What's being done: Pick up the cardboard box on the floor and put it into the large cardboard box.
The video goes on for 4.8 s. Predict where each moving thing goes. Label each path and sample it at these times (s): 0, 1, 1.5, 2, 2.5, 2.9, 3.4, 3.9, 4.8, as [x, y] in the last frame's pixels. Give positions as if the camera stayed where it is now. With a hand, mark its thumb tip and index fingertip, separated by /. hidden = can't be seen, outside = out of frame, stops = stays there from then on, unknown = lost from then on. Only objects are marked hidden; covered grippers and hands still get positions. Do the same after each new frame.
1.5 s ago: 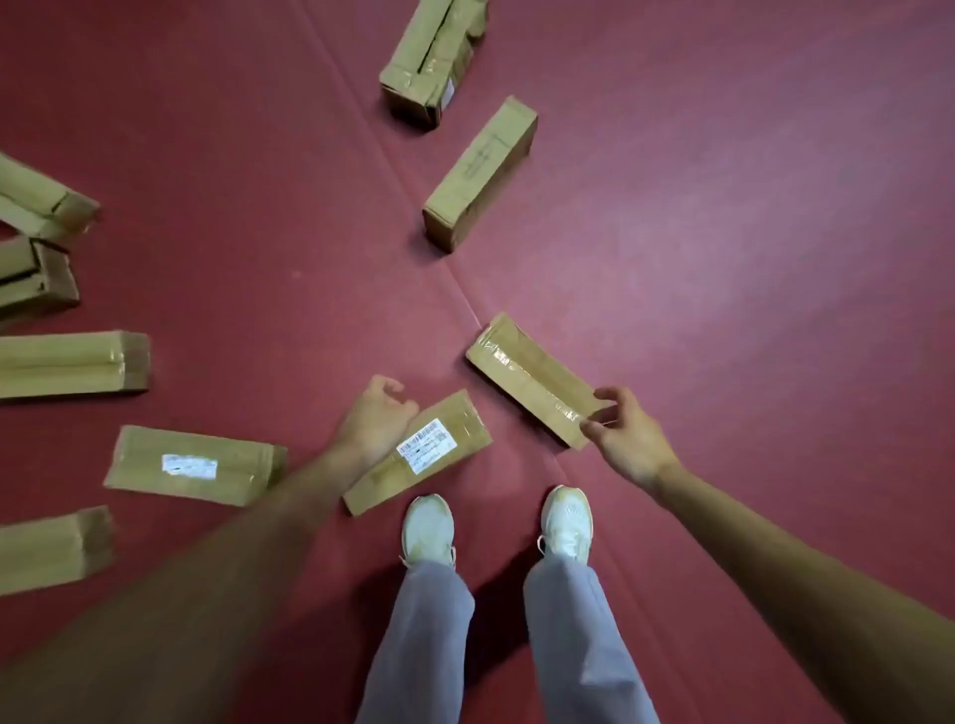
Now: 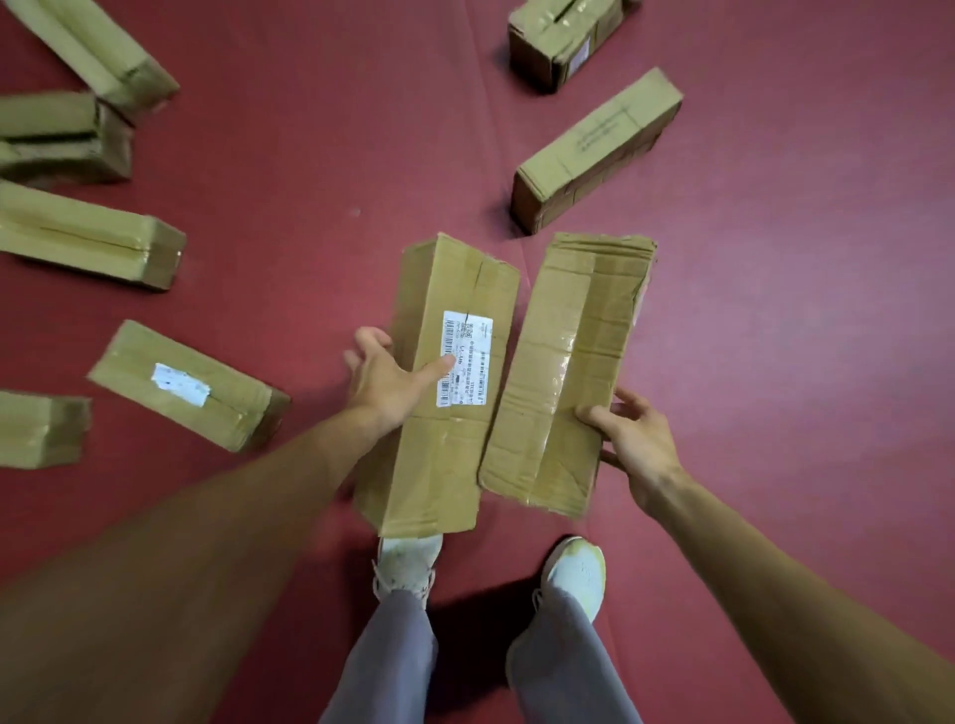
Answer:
cardboard box with large shipping label: [440, 385] hidden hidden hidden outside outside outside stops
creased cardboard box with small side label: [569, 373] hidden outside outside outside outside outside stops
taped cardboard box with barcode sticker: [42, 430] [42, 430] [42, 430] [42, 430] [42, 430] [42, 430] [42, 430] [42, 430] [38, 400]

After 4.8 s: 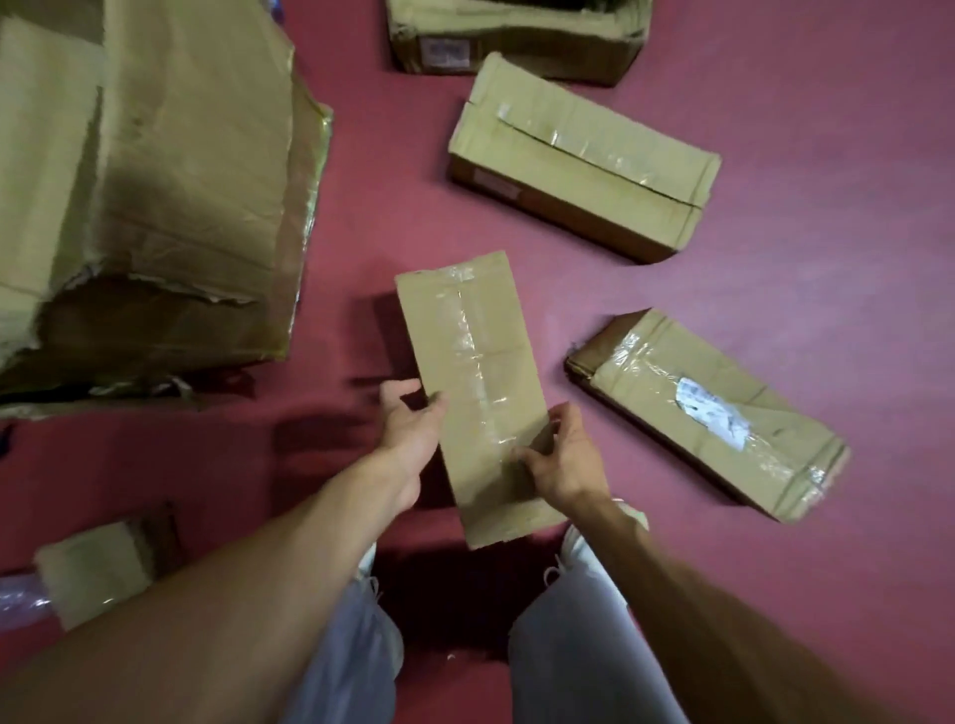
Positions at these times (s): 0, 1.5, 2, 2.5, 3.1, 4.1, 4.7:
taped cardboard box with barcode sticker: [477, 397] [478, 302] [162, 50] outside outside stops
cardboard box with torn white label: [709, 413] [696, 346] [452, 91] [49, 94] [7, 83] stops
cardboard box with shiny taped seam: [582, 158] [582, 158] [582, 158] [582, 158] [582, 158] [546, 181] outside
left hand: [445, 388]/[422, 384] [542, 301]/[448, 246] unknown
right hand: [517, 454]/[542, 427] [784, 318]/[809, 338] unknown

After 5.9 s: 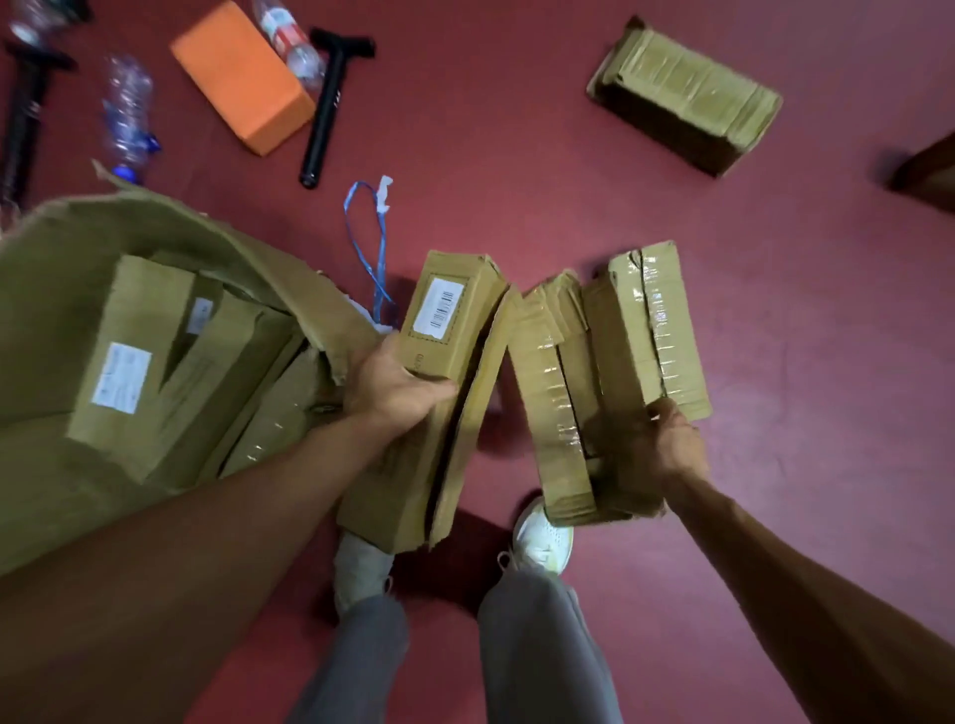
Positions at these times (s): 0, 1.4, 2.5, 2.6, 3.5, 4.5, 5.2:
cardboard box with shiny taped seam: [430, 400] [68, 394] stops
worn cardboard box with open flaps: [589, 400] [123, 433] hidden hidden hidden hidden hidden
cardboard box with split seam: [661, 328] [661, 328] [661, 328] [661, 328] [627, 78] [594, 58] outside
crumpled tape-covered cardboard box: [685, 97] [685, 97] [685, 97] [685, 97] [685, 97] [692, 50] outside
left hand: [463, 384]/[426, 345] [348, 334]/[349, 302] [641, 290]/[607, 288] [637, 303]/[600, 304] [624, 58]/[568, 64] [611, 52]/[564, 54] outside
right hand: [643, 429]/[643, 414] [518, 414]/[519, 387] [703, 308]/[707, 300] [690, 323]/[695, 315] [664, 42]/[656, 60] [734, 36]/[729, 41] outside

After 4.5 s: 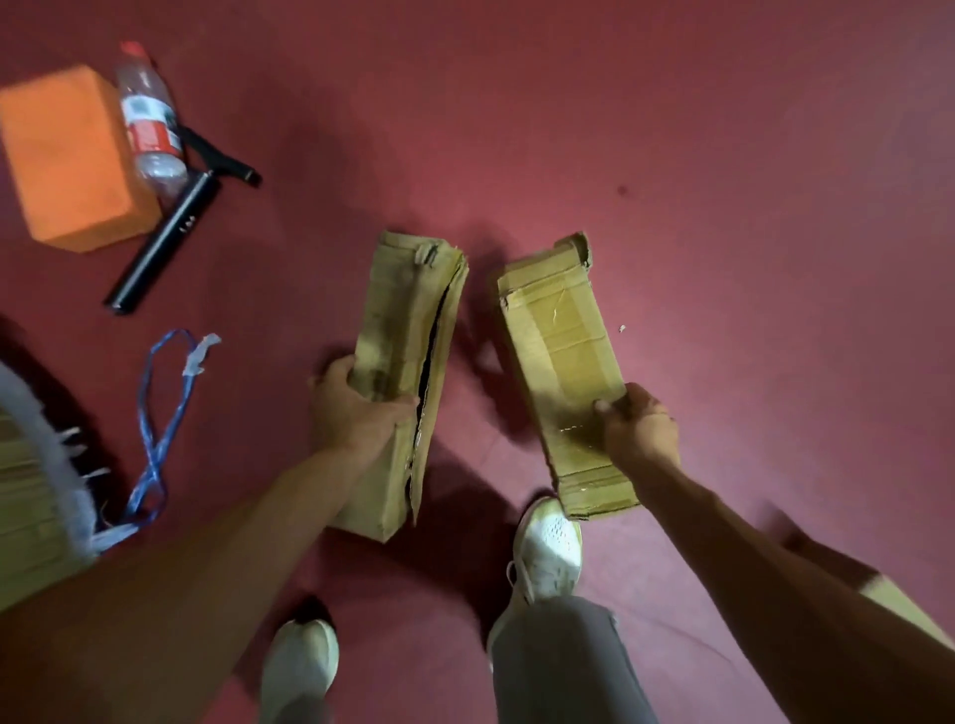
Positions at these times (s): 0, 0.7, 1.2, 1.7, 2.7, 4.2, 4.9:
crumpled tape-covered cardboard box: [567, 376] outside hidden hidden hidden hidden hidden
cardboard box with printed text and label: [873, 585] [873, 585] [873, 585] [873, 585] [873, 585] [873, 585] [859, 618]

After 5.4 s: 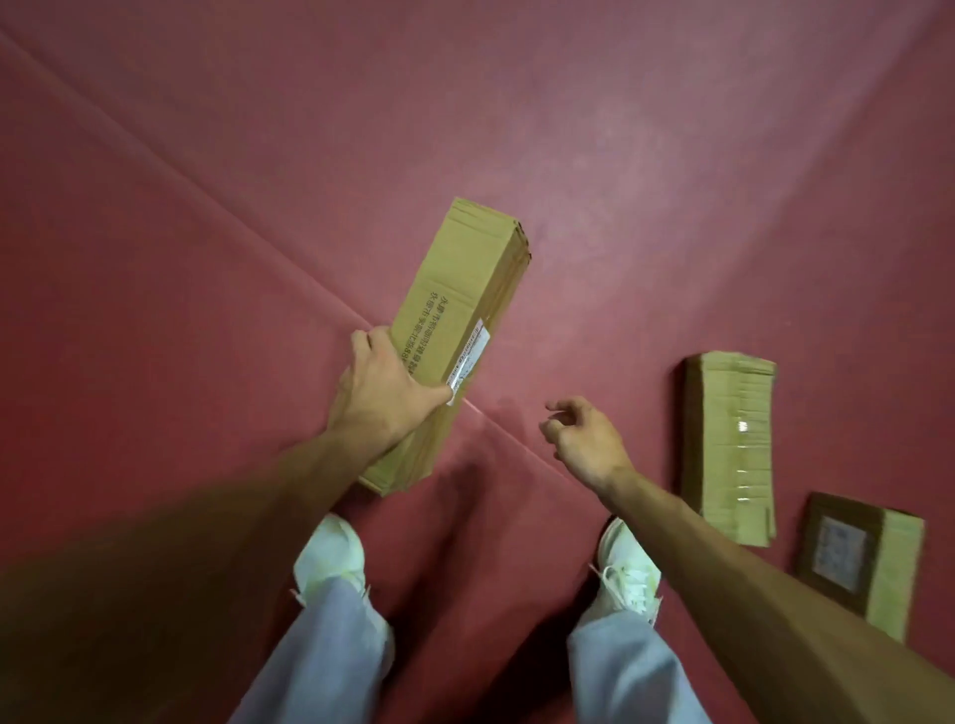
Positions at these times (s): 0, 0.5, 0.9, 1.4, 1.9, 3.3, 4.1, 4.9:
cardboard box with printed text and label: [440, 343] [613, 368] [606, 387] [639, 358] outside hidden outside outside
battered cardboard box with loose flaps: [730, 446] [730, 446] [708, 447] [834, 461] outside hidden outside outside
left hand: [459, 385]/[399, 338] [676, 416]/[640, 372] [690, 424]/[649, 392] [890, 432]/[785, 375] unknown
right hand: [543, 426]/[541, 412] [774, 472]/[793, 460] [754, 471]/[759, 461] outside unknown

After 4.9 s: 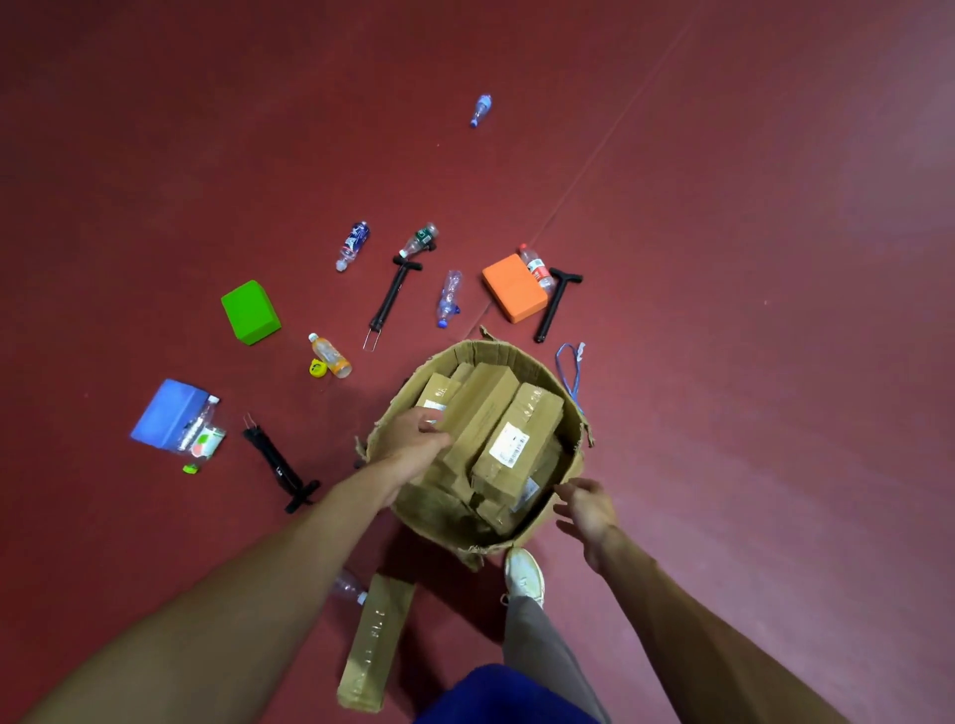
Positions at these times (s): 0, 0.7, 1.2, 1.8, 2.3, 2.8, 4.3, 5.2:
narrow cardboard box with printed text: outside outside outside outside outside outside [420, 639] [430, 577]
left hand: [451, 439]/[447, 415] outside outside outside outside outside outside [371, 650]/[356, 647]
right hand: [555, 488]/[561, 485] outside outside outside outside outside [447, 721]/[453, 658] [419, 642]/[436, 614]

